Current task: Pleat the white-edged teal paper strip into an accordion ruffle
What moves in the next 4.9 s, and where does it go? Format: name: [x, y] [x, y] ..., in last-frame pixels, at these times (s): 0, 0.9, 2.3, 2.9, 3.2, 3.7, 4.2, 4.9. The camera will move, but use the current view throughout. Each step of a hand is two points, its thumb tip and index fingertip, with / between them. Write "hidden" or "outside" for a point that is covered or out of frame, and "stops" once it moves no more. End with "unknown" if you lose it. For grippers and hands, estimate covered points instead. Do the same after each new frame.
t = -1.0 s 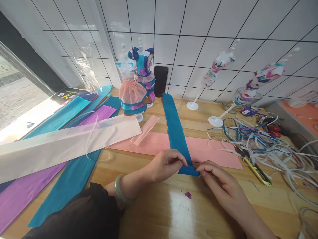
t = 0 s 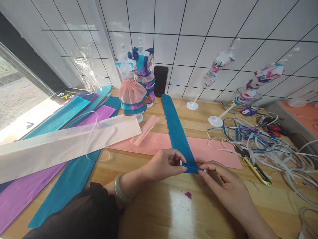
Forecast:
left hand: [190, 171]/[186, 165] [188, 168]/[185, 166] [189, 174]/[189, 173] [190, 173]/[189, 170] [190, 173]/[189, 172] [185, 169]/[187, 167] [188, 172]/[187, 167] [186, 164]/[186, 163]
right hand: [201, 171]/[200, 171] [202, 172]/[201, 171] [196, 178]/[191, 166] [199, 174]/[194, 173] [199, 174]/[194, 172] [202, 173]/[196, 167] [203, 171]/[200, 166] [204, 172]/[199, 167]

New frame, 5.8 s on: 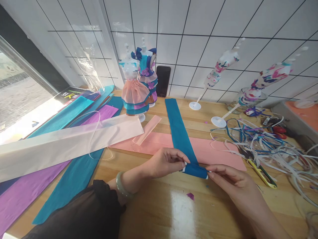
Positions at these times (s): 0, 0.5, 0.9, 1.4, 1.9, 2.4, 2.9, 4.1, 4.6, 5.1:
left hand: [189, 167]/[190, 165] [189, 165]/[191, 167] [193, 172]/[188, 168] [193, 178]/[196, 164] [191, 175]/[194, 177] [190, 171]/[192, 173] [190, 167]/[189, 166] [193, 173]/[189, 166] [192, 169]/[188, 166] [192, 170]/[189, 168]
right hand: [208, 173]/[205, 170] [210, 175]/[205, 171] [203, 174]/[202, 174] [205, 178]/[202, 173] [199, 178]/[195, 170] [203, 175]/[199, 169] [203, 175]/[199, 173] [203, 174]/[201, 171] [203, 174]/[203, 174] [204, 174]/[204, 174]

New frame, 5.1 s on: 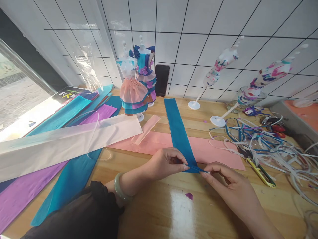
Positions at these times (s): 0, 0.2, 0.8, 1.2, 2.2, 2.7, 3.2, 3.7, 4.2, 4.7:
left hand: [191, 170]/[188, 167] [190, 171]/[187, 168] [190, 171]/[187, 168] [193, 181]/[194, 170] [190, 173]/[189, 169] [190, 173]/[188, 170] [191, 175]/[191, 171] [191, 174]/[193, 171] [188, 169]/[189, 169] [187, 170]/[189, 169]
right hand: [203, 174]/[203, 173] [203, 175]/[202, 172] [203, 174]/[201, 172] [200, 179]/[197, 177] unknown

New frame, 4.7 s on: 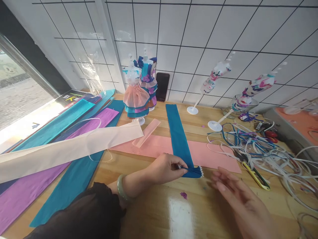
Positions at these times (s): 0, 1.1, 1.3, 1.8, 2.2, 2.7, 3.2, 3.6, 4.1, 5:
left hand: [187, 172]/[189, 172] [187, 172]/[188, 170] [187, 171]/[187, 170] [189, 170]/[187, 165] [187, 167]/[187, 167] [184, 169]/[188, 169] [186, 172]/[190, 172] [188, 172]/[191, 164] [189, 175]/[192, 178] [185, 173]/[188, 175]
right hand: [218, 184]/[216, 169] [200, 174]/[197, 171] [201, 175]/[197, 170] [203, 173]/[200, 168] [204, 172]/[200, 169] [205, 173]/[200, 170] [201, 173]/[200, 174] [202, 173]/[203, 169] [197, 178]/[195, 168] [196, 177]/[193, 167]

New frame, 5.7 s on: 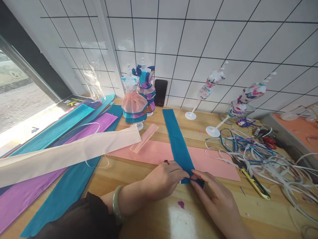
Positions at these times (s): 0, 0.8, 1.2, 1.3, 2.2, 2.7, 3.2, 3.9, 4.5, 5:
left hand: [180, 177]/[189, 179] [179, 173]/[186, 179] [180, 172]/[187, 175] [180, 173]/[186, 174] [180, 176]/[187, 178] [179, 177]/[184, 180] [185, 185]/[187, 176] [185, 181]/[187, 167] [185, 177]/[187, 175] [188, 187]/[186, 176]
right hand: [195, 184]/[191, 173] [198, 183]/[194, 172] [198, 184]/[193, 177] [198, 183]/[193, 177] [195, 185]/[192, 182] [196, 183]/[194, 183] [199, 184]/[198, 186] stops

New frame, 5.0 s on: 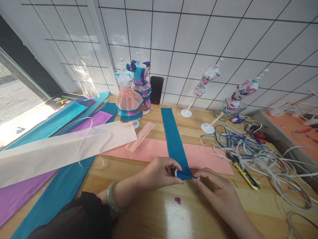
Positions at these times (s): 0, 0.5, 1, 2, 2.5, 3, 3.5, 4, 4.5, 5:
left hand: [184, 184]/[182, 172] [182, 179]/[183, 173] [176, 178]/[184, 171] [177, 172]/[185, 172] [177, 172]/[182, 177] [178, 171]/[185, 175] [177, 172]/[185, 174] [181, 173]/[182, 171] [183, 180]/[187, 175] [182, 180]/[185, 181]
right hand: [195, 179]/[193, 180] [195, 179]/[193, 180] [196, 177]/[194, 178] [195, 177]/[194, 178] [195, 177]/[193, 178] [196, 178]/[194, 178] [196, 178]/[194, 178] [195, 180]/[193, 179] [194, 181]/[191, 183] [188, 185]/[184, 173]

